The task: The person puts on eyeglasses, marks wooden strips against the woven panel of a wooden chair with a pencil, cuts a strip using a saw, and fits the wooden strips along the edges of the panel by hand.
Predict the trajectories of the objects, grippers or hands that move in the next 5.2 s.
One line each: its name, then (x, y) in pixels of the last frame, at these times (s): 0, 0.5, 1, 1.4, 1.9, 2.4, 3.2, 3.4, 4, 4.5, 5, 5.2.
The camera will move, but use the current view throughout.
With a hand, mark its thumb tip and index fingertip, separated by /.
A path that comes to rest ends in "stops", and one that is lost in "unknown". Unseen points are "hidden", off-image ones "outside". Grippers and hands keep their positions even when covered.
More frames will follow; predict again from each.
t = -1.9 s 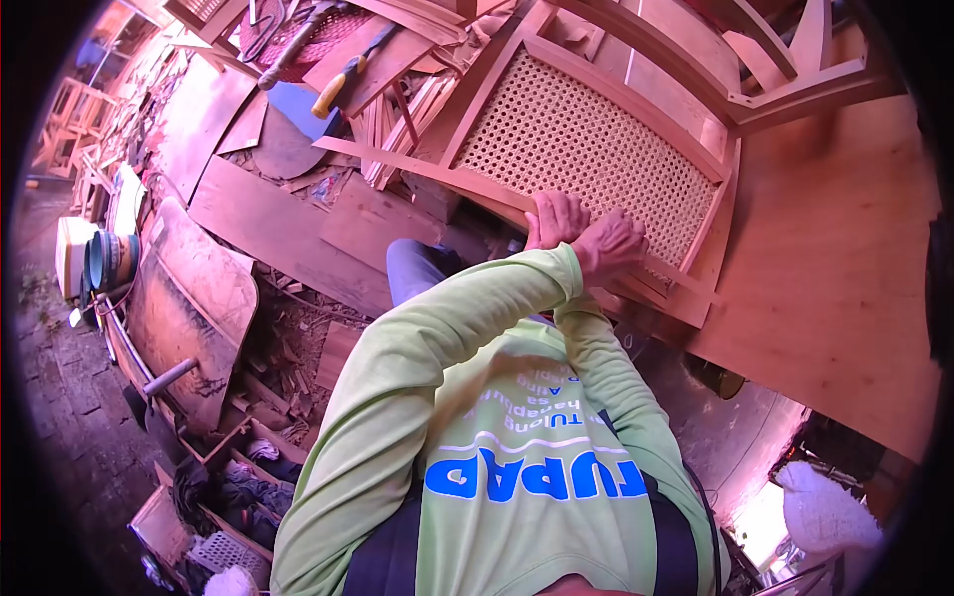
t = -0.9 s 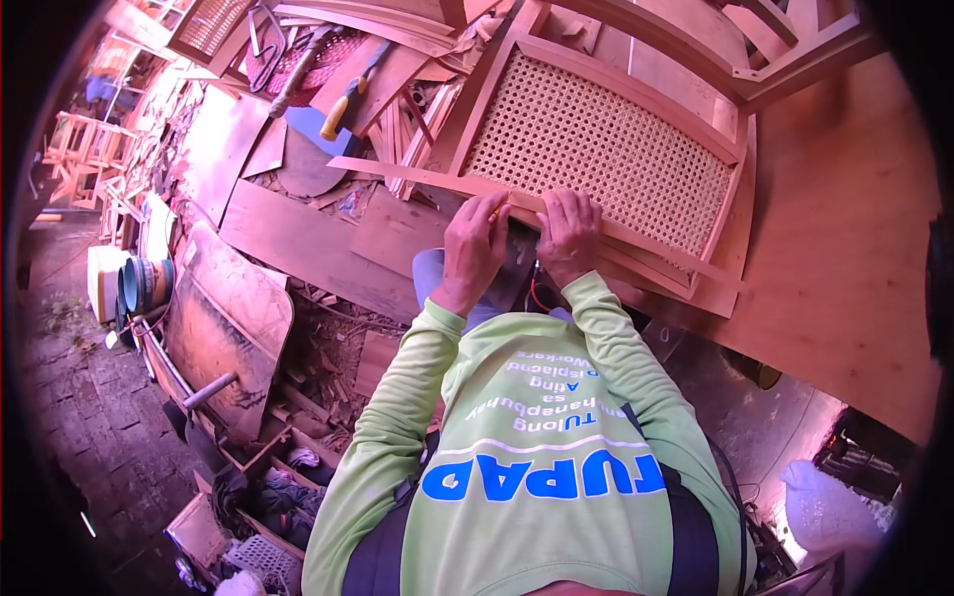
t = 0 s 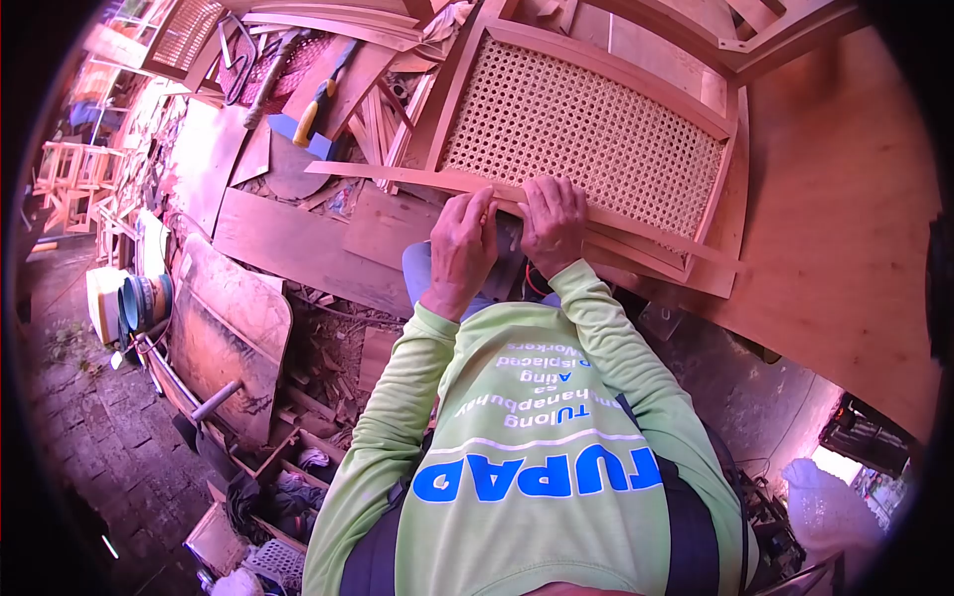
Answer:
long thin wooden strip: (459, 182) (458, 181) (492, 188) (452, 184) (474, 52) outside outside outside outside outside (186, 5) outside
medium thin wooden strip: (629, 225) (627, 226) (633, 205) (655, 147) (644, 154) stops
metal bow saw with rebar frame: (236, 58) (236, 58) (236, 58) (236, 58) (236, 58) hidden hidden hidden (222, 38) (193, 51) (206, 46) (208, 44)
left hand: (493, 204)/(493, 188) (467, 209)/(469, 209) (446, 188)/(457, 171) (427, 197)/(437, 178) (503, 195)/(521, 168) (478, 171)/(477, 137) (212, 142)/(213, 136) (219, 106)/(211, 97) (251, 80)/(237, 68) (207, 77)/(213, 80) (218, 75)/(221, 82) (223, 74)/(225, 79)
right hand: (521, 204)/(526, 184) (520, 205)/(526, 187) (527, 189)/(534, 174) (555, 134)/(566, 106) (659, 189)/(660, 166) (635, 128)/(634, 103) outside outside outside outside outside outside

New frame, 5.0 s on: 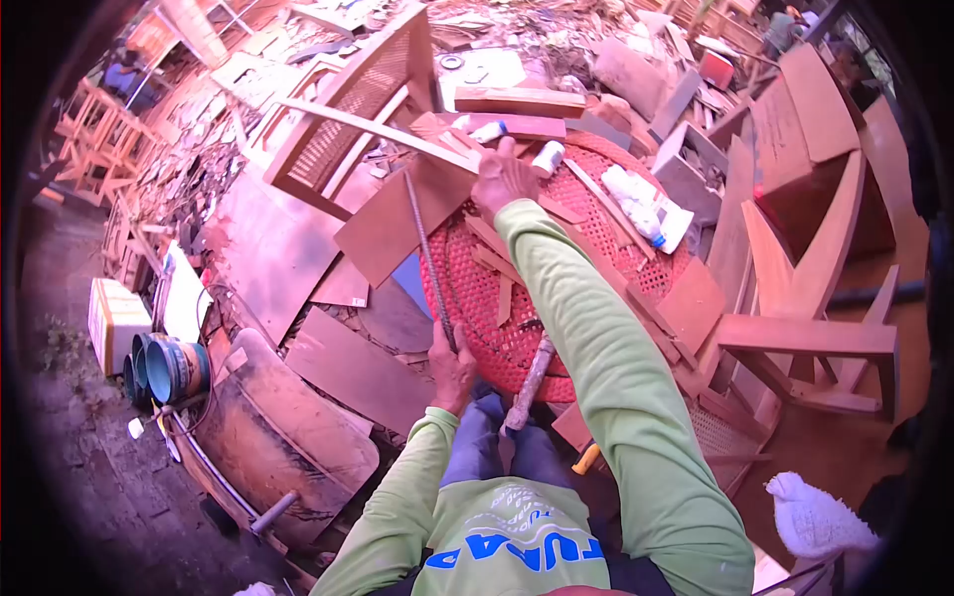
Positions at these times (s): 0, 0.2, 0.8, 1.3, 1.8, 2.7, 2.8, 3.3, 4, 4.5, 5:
long thin wooden strip: (385, 131) (399, 109) (548, 120) (476, 143) (473, 160) (468, 147) (465, 145) (454, 134) stops
metal bow saw with rebar frame: (428, 256) (432, 256) (435, 262) (424, 259) (422, 253) (420, 194) (433, 189) (470, 176) (470, 177) (463, 168) (472, 174)
left hand: (456, 326)/(453, 331) (461, 326)/(457, 328) (463, 323)/(456, 323) (452, 321)/(455, 324) (451, 325)/(427, 308) (433, 289)/(418, 265) (443, 279)/(427, 254) (476, 258)/(463, 231) (475, 263)/(459, 234) (470, 255)/(454, 227) (477, 258)/(462, 229)
right hand: (471, 179)/(485, 168) (477, 173)/(485, 148) (603, 193)/(612, 181) (573, 219)/(564, 195) (559, 233)/(544, 212) (551, 229)/(533, 203) (549, 228)/(531, 202) (515, 200)/(510, 178) (510, 210)/(505, 174) (536, 218)/(522, 188) (526, 210)/(520, 176)

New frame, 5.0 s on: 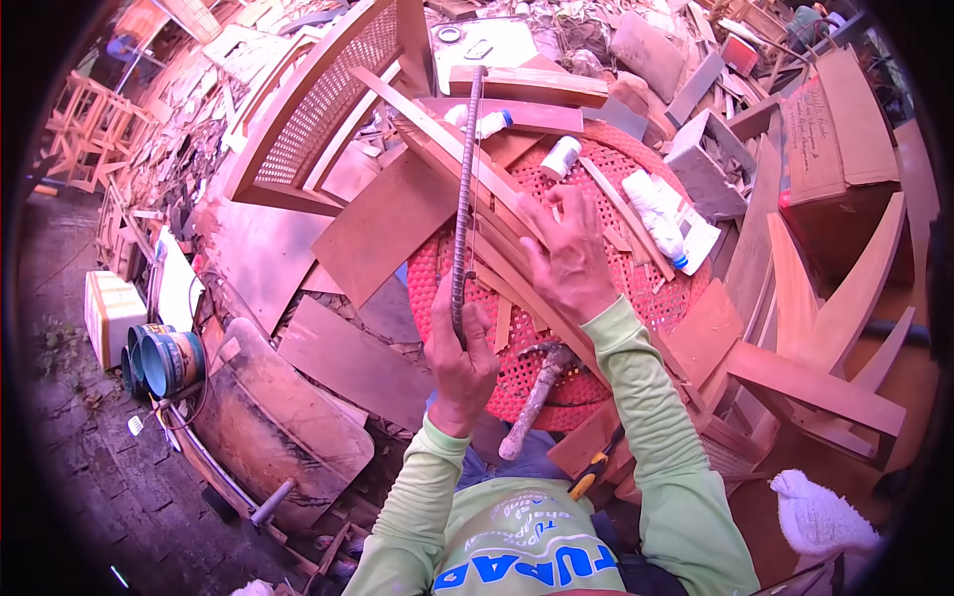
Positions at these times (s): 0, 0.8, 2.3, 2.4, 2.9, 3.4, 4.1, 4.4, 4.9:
metal bow saw with rebar frame: (465, 198) (487, 201) (492, 206) (494, 208) (471, 224) (477, 207) (491, 214) (494, 263) (497, 250)
left hand: (469, 306)/(452, 270) (491, 305)/(475, 271) (495, 304)/(482, 273) (495, 305)/(485, 275) (482, 343)/(471, 312) (480, 306)/(469, 275) (497, 311)/(484, 279) (496, 359)/(486, 334) (501, 337)/(492, 310)
right hand: (533, 239)/(527, 196) (515, 231)/(504, 184) stops

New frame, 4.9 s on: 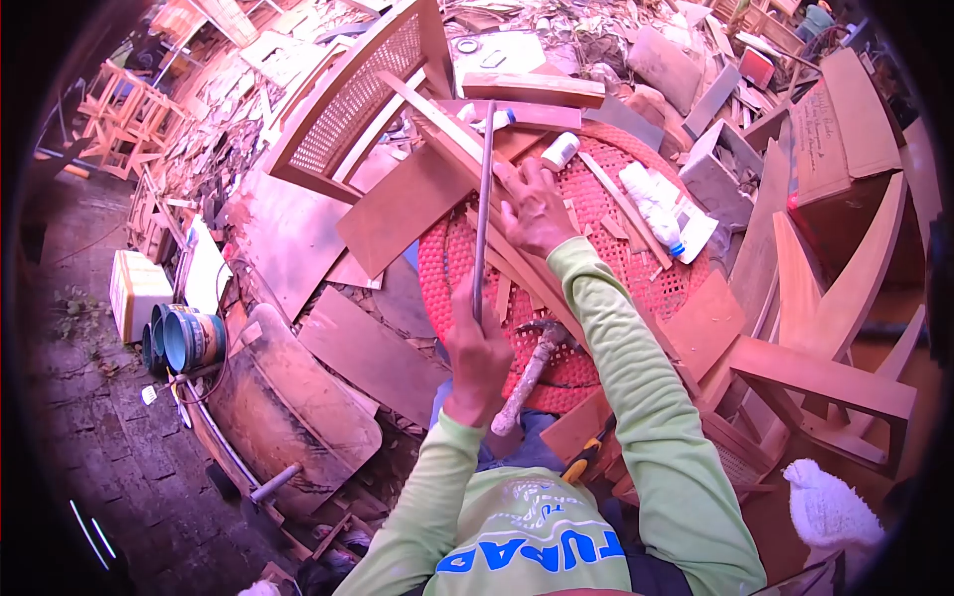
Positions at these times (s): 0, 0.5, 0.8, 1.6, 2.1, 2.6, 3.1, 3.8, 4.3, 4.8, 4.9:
metal bow saw with rebar frame: (483, 209) (486, 164) (480, 227) (480, 248) (477, 209) (480, 155) (480, 140) (476, 249) (471, 243) (474, 182) (488, 137)
left hand: (485, 286)/(477, 260) (486, 249)/(478, 223) (482, 323)/(473, 301) (476, 347)/(470, 324) (473, 305)/(467, 277) (481, 237)/(477, 223) (482, 213)/(482, 203) (473, 346)/(467, 327) (472, 329)/(473, 313) (474, 263)/(473, 248) (485, 216)/(481, 202)
right hand: (508, 206)/(498, 164) (513, 219)/(509, 178) (516, 213)/(510, 175) (518, 218)/(512, 178) stops

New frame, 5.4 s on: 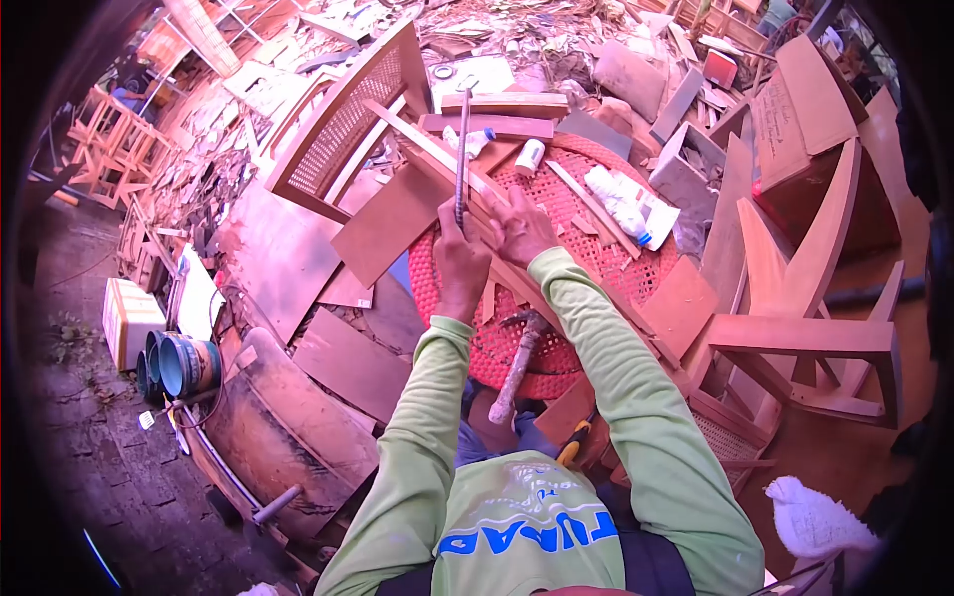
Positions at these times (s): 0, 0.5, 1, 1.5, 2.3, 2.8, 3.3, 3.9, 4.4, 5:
long thin wooden strip: (434, 149) (429, 148) (432, 146) (438, 151) (414, 137) (412, 134) (397, 116) (540, 121) (554, 135) (664, 228)
short wooden strip offcut: hidden hidden hidden hidden (501, 199) (530, 79) (499, 110) (602, 207) (595, 266) (794, 294)
metal bow saw with rebar frame: (462, 159) (459, 161) (458, 183) (464, 186) (439, 263) (455, 297) stops
light brown wooden block: (504, 104) (504, 104) (504, 104) (504, 104) (504, 104) (504, 104) (483, 99) (588, 194) (588, 239) (616, 260)
dark reddish wooden block: (492, 127) (492, 127) (492, 127) (492, 127) (492, 127) (492, 127) (492, 127) (510, 137) (520, 133) (637, 215)
left hand: (466, 214)/(463, 208) (462, 225)/(461, 216) (464, 246)/(461, 235) (468, 258)/(461, 244) (481, 332)/(451, 307) (420, 146)/(382, 143) (420, 147)/(405, 141) (495, 134)/(503, 117) (506, 133)/(512, 120) (606, 222)/(604, 200)
right hand: (495, 224)/(485, 190) (496, 224)/(486, 189) (495, 220)/(485, 187) (497, 218)/(487, 183) (524, 232)/(529, 210) (538, 96)/(541, 82) (519, 114)/(521, 109) (624, 225)/(633, 213) (616, 282)/(625, 266) (766, 285)/(766, 281)

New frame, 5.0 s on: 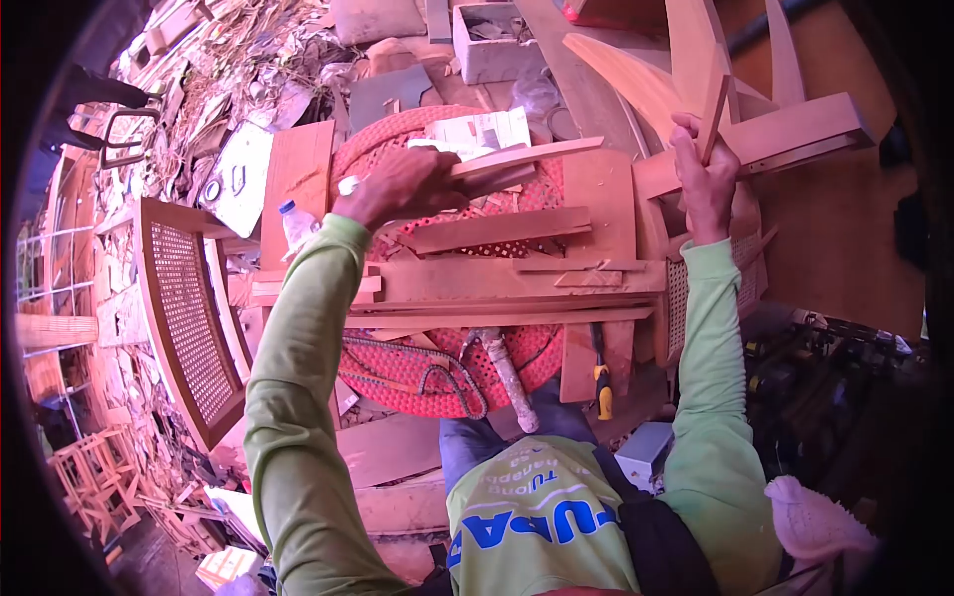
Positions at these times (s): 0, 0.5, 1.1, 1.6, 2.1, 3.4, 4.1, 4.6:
long thin wooden strip: (522, 155) (503, 150) (444, 90) (588, 188) (534, 115) (534, 272) (506, 221) (519, 215)
short wooden strip offcut: (714, 119) (572, 237) (542, 207) (765, 249) (751, 275) (695, 412) (717, 471) (723, 439)
white plastic bottle with blue cap: (455, 150) (455, 150) (423, 128) (555, 218) (553, 227) stops
light brown wooden block: (502, 229) (510, 228) (494, 206) (494, 206) (494, 206) (494, 206) hidden hidden
left hand: (461, 205)/(440, 182) (446, 168)/(459, 142) (413, 161)/(400, 128) (532, 239)/(525, 206) (489, 173)/(471, 169) (490, 300)/(500, 278) (490, 281)/(495, 247) (485, 284)/(483, 247)
right hand: (677, 130)/(672, 123) (601, 237)/(590, 209) (560, 211)/(555, 192) (738, 265)/(736, 252) (748, 306)/(740, 287) (691, 446)/(691, 430) (707, 487)/(714, 476) (727, 455)/(734, 444)

